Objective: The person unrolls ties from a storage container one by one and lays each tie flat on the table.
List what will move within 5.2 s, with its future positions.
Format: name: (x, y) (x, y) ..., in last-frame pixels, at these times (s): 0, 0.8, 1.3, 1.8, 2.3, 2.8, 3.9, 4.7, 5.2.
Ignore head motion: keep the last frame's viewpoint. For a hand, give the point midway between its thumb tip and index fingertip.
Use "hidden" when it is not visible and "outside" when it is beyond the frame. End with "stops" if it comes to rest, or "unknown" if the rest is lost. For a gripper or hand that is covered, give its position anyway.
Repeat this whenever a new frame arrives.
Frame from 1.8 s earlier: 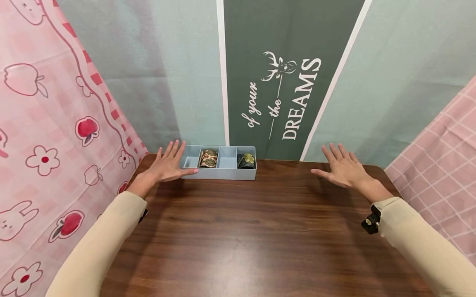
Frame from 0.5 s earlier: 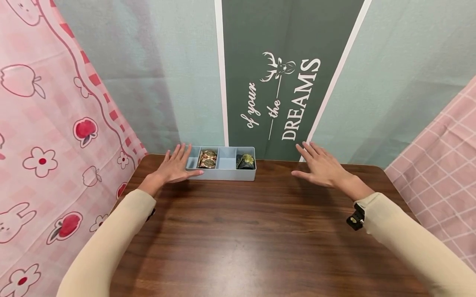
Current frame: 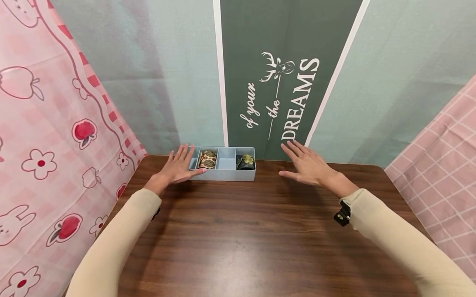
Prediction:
right hand: (287, 160) (267, 158) (258, 159) (252, 159) (245, 161) (245, 164) (245, 163) (247, 160) (248, 157)

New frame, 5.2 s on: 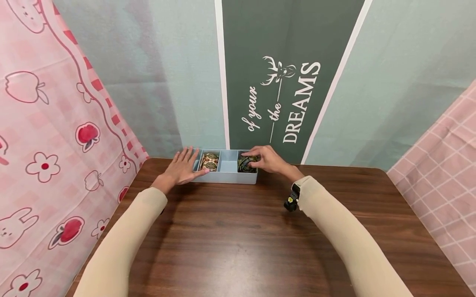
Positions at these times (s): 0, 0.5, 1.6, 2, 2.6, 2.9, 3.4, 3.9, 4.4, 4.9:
navy tie with green floral pattern: (247, 163) (254, 160) (268, 181) (271, 190) (272, 202) (272, 205) (272, 208) (270, 208) stops
right hand: (250, 159) (258, 155) (272, 175) (274, 186) (275, 198) (275, 203) (274, 207) (272, 207) (274, 206) (278, 209)

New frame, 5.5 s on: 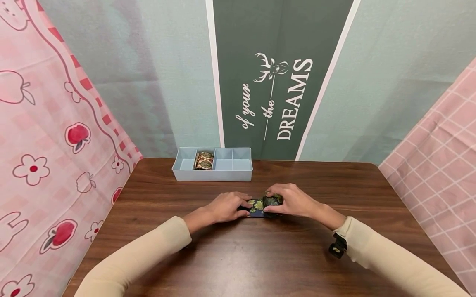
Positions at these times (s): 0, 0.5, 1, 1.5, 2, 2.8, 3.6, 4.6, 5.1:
navy tie with green floral pattern: (264, 206) (266, 206) (269, 207) (272, 206) (276, 205) stops
left hand: (256, 212) (256, 212) (254, 213) (255, 213) (270, 209) (277, 213) (273, 212) (267, 212) (264, 212)
right hand: (270, 205) (276, 203) (286, 203) (297, 202) (290, 203) (293, 202) (298, 202) (305, 204) (314, 205)

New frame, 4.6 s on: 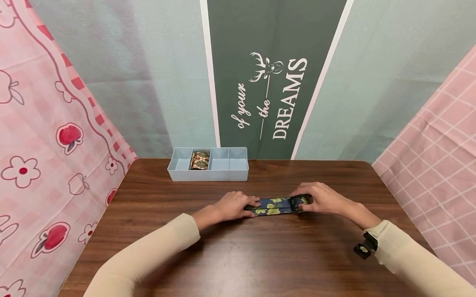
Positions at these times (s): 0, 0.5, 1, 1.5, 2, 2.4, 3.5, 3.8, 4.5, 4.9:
navy tie with green floral pattern: (275, 206) (275, 206) (277, 205) (284, 206) (288, 206) (287, 207) (281, 210) (278, 209) (271, 209) (271, 210)
left hand: (263, 212) (260, 212) (269, 209) (287, 208) (290, 211) (287, 213) (278, 216) (276, 215) (269, 217) (269, 216)
right hand: (301, 202) (309, 203) (306, 204) (304, 204) (303, 204) (304, 205) (306, 209) (307, 207) (311, 207) (312, 207)

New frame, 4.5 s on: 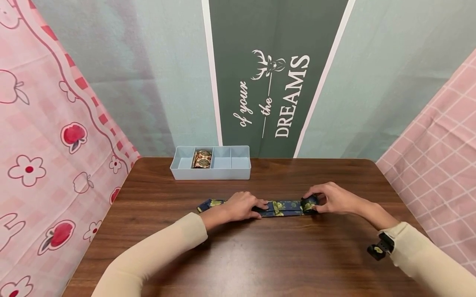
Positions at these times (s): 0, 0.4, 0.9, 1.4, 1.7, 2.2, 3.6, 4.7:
navy tie with green floral pattern: (274, 208) (274, 208) (281, 208) (291, 208) (291, 208) (290, 208) (281, 208) (273, 209)
left hand: (271, 215) (272, 215) (284, 208) (293, 211) (291, 213) (290, 214) (280, 213) (273, 214)

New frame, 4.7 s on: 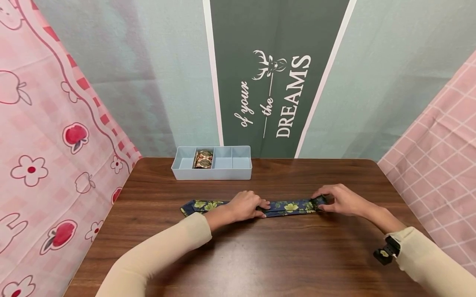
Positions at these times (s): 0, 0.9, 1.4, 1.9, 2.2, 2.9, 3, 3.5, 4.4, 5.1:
navy tie with green floral pattern: (274, 209) (279, 208) (291, 207) (292, 207) (290, 209) (284, 209) (284, 209) (281, 209) (277, 210) (286, 209)
left hand: (274, 214) (282, 211) (294, 211) (292, 214) (290, 215) (284, 215) (284, 215) (281, 215) (278, 216) (288, 213)
right hand: (321, 204) (321, 205) (321, 203) (321, 205) (324, 203) (327, 204) (327, 204) (328, 205) (335, 205) (336, 204)

